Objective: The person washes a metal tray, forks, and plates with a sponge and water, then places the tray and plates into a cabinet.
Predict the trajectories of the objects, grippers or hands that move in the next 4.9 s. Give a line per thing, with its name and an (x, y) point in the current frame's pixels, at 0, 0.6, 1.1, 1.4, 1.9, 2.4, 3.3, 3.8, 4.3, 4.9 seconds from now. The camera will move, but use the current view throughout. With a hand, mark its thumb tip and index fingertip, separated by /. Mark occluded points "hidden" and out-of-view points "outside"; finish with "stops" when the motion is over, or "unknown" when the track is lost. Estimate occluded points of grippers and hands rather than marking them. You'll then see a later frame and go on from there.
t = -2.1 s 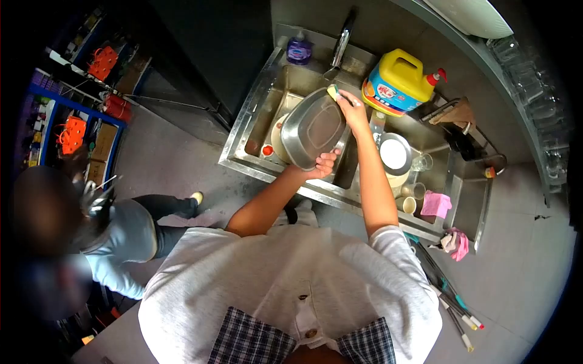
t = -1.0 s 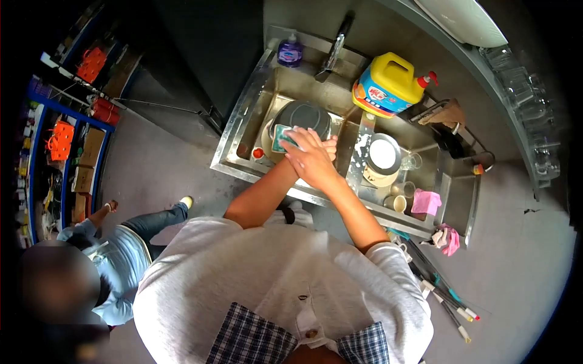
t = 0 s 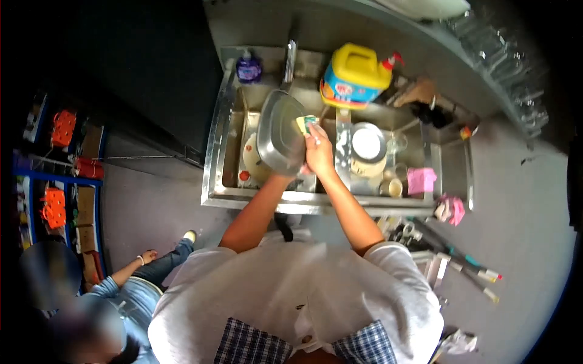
metal tray: (281, 132) (277, 143) (278, 132) (279, 123) (283, 133) (291, 126) (280, 143) (276, 142) (274, 131) (274, 128)
yellow and green sponge: (307, 124) (345, 154) stops
left hand: (301, 138)/(311, 144) (269, 154)/(264, 149) (268, 142)/(261, 136) (278, 139)/(268, 127) (277, 142)/(272, 135) (278, 134)/(273, 128) (275, 163)/(269, 160) (265, 164)/(257, 159) (266, 150)/(263, 148) (265, 124)/(272, 124)
right hand: (310, 135)/(310, 124) (329, 114)/(334, 106) (287, 88)/(287, 85) (275, 111)/(272, 115) (271, 105)/(275, 108) (304, 133)/(302, 127) (293, 151)/(293, 146) (287, 150)/(288, 144) (284, 140)/(287, 129) (286, 133)/(293, 122)

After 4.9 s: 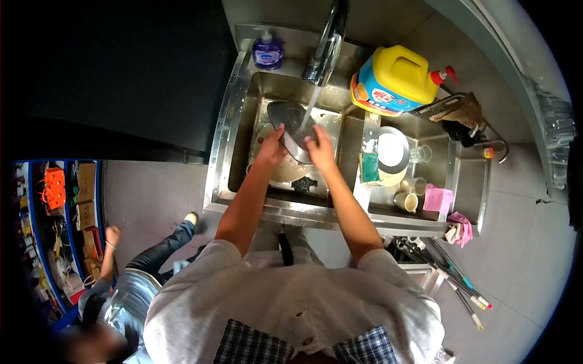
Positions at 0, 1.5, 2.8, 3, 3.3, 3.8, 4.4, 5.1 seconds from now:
metal tray: (293, 130) (312, 135) (317, 190) (275, 224) (227, 253) (205, 267) (252, 216) (289, 227)
black glass cabinet door: (155, 153) (155, 153) (155, 153) (155, 153) (155, 153) (155, 153) (155, 153) (159, 184)
left hand: (283, 124)/(291, 125) (293, 146)/(311, 125) (247, 230)/(249, 214) (262, 240)/(257, 227) (226, 271)/(220, 261) (208, 279)/(209, 275) (213, 233)/(213, 223) (182, 247)/(165, 232)
right hand: (306, 138)/(317, 125) (314, 81)/(316, 79) (337, 191)/(338, 190) (293, 223)/(303, 214) (318, 249)/(308, 239) (387, 209)/(382, 208) (284, 231)/(281, 214) (309, 256)/(314, 236)

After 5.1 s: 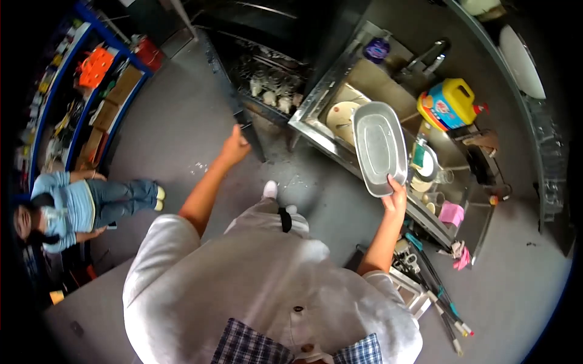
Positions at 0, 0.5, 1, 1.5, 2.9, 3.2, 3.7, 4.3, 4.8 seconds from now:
metal tray: (380, 148) (268, 146) (250, 103) (261, 83) (282, 74) hidden hidden hidden hidden
black glass cabinet door: (232, 98) (187, 103) (181, 103) (181, 103) (181, 103) (181, 103) (181, 103) (183, 99) (210, 114)
left hand: (248, 146)/(239, 125) (150, 154)/(136, 148) (231, 104)/(240, 116) (249, 87)/(255, 91) (286, 68)/(292, 69) (290, 61)/(296, 57) (273, 75)/(277, 66) (142, 78)/(137, 86) (199, 93)/(187, 90)
right hand: (389, 176)/(393, 165) (291, 145)/(290, 138) (255, 107)/(261, 104) (255, 92)/(266, 87) (290, 56)/(296, 50) (297, 53)/(303, 44) (297, 66)/(303, 66) (282, 156)/(292, 145) (355, 206)/(360, 201)

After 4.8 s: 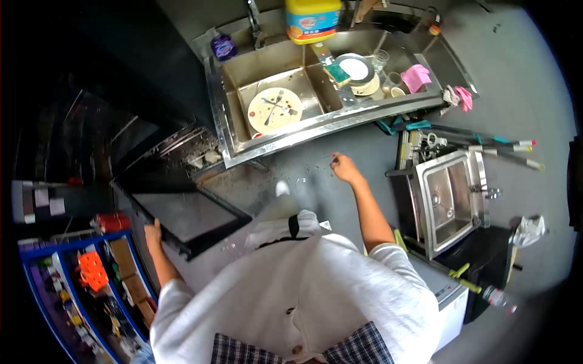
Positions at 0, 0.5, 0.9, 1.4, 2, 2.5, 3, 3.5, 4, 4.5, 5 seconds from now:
yellow and green sponge: (337, 74) (337, 74) (337, 74) (337, 74) (337, 74) (337, 74) (337, 74) (337, 74) (337, 74) (331, 70) (310, 77)
pair of metal forks: (274, 106) (274, 106) (274, 106) (274, 106) (280, 106) (279, 103) (269, 83) (271, 78) (267, 75) (275, 75) (278, 86)
black glass cabinet door: (185, 217) (168, 164) (170, 133) stops
left hand: (159, 218)/(152, 224) (171, 156)/(180, 165) (196, 132)/(189, 131) (256, 111)/(255, 109) (270, 108)/(267, 104) (274, 108)/(273, 104) (271, 83)/(271, 86) (267, 68)/(271, 69) (267, 75)/(273, 76) (273, 68)/(277, 68) (279, 79)/(281, 80)
right hand: (332, 165)/(332, 157) (358, 90)/(357, 88) (330, 64)/(327, 64) (283, 103)/(286, 100) (293, 102)/(292, 100) (297, 100)/(293, 97) (263, 33)/(266, 28) (269, 61)/(267, 61) (265, 64)/(264, 70) (325, 70)/(334, 58) (309, 58)/(304, 68)

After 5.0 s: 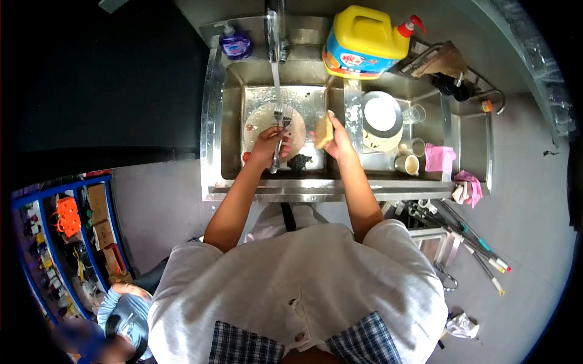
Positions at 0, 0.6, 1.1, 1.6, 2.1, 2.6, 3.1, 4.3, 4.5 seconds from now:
yellow and green sponge: (323, 131) (318, 119) (281, 68) (322, 133) (323, 115) (322, 129) (314, 113) (354, 164) (355, 156)
pair of metal forks: (280, 138) (290, 137) (268, 159) (304, 139) (317, 136) (317, 134) (316, 136) (312, 139) (303, 141)
left hand: (283, 131)/(285, 130) (292, 133)/(294, 134) (269, 160)/(273, 160) (309, 137)/(311, 140) (326, 137)/(326, 141) (316, 137)/(323, 141) (315, 133)/(320, 137) (296, 131)/(296, 128) (294, 135)/(291, 138)
right hand: (331, 114)/(321, 119) (326, 107)/(318, 108) (274, 69)/(278, 58) (333, 126)/(320, 121) (329, 97)/(329, 95) (331, 109)/(316, 113) (310, 88)/(320, 97) (331, 159)/(335, 158) (331, 153)/(331, 150)

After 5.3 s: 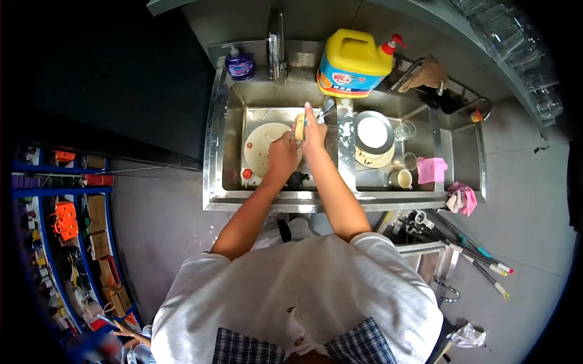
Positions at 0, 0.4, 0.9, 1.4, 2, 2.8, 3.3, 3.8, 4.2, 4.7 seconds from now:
yellow and green sponge: (301, 127) (311, 113) (355, 124) (350, 145) (346, 143) (341, 139) stops
pair of metal forks: (312, 122) (301, 133) (281, 135) (286, 144) (274, 129) (275, 134) (283, 123) (277, 119) (276, 112) (277, 105)
left hand: (294, 137)/(295, 140) (288, 141)/(289, 143) (265, 154)/(267, 156) (273, 159)/(277, 158) (261, 141)/(265, 143) (277, 146)/(279, 142) (288, 131)/(290, 128) (286, 128)/(283, 126) (284, 118)/(281, 119) (284, 113)/(283, 116)
right hand: (305, 105)/(301, 115) (316, 92)/(313, 100) (356, 103)/(360, 107) (336, 142)/(347, 130) (279, 82)/(284, 79) (272, 108)/(271, 114) (273, 101)/(270, 109) (275, 105)/(276, 108) (277, 103)/(275, 102) (274, 98)/(280, 97)

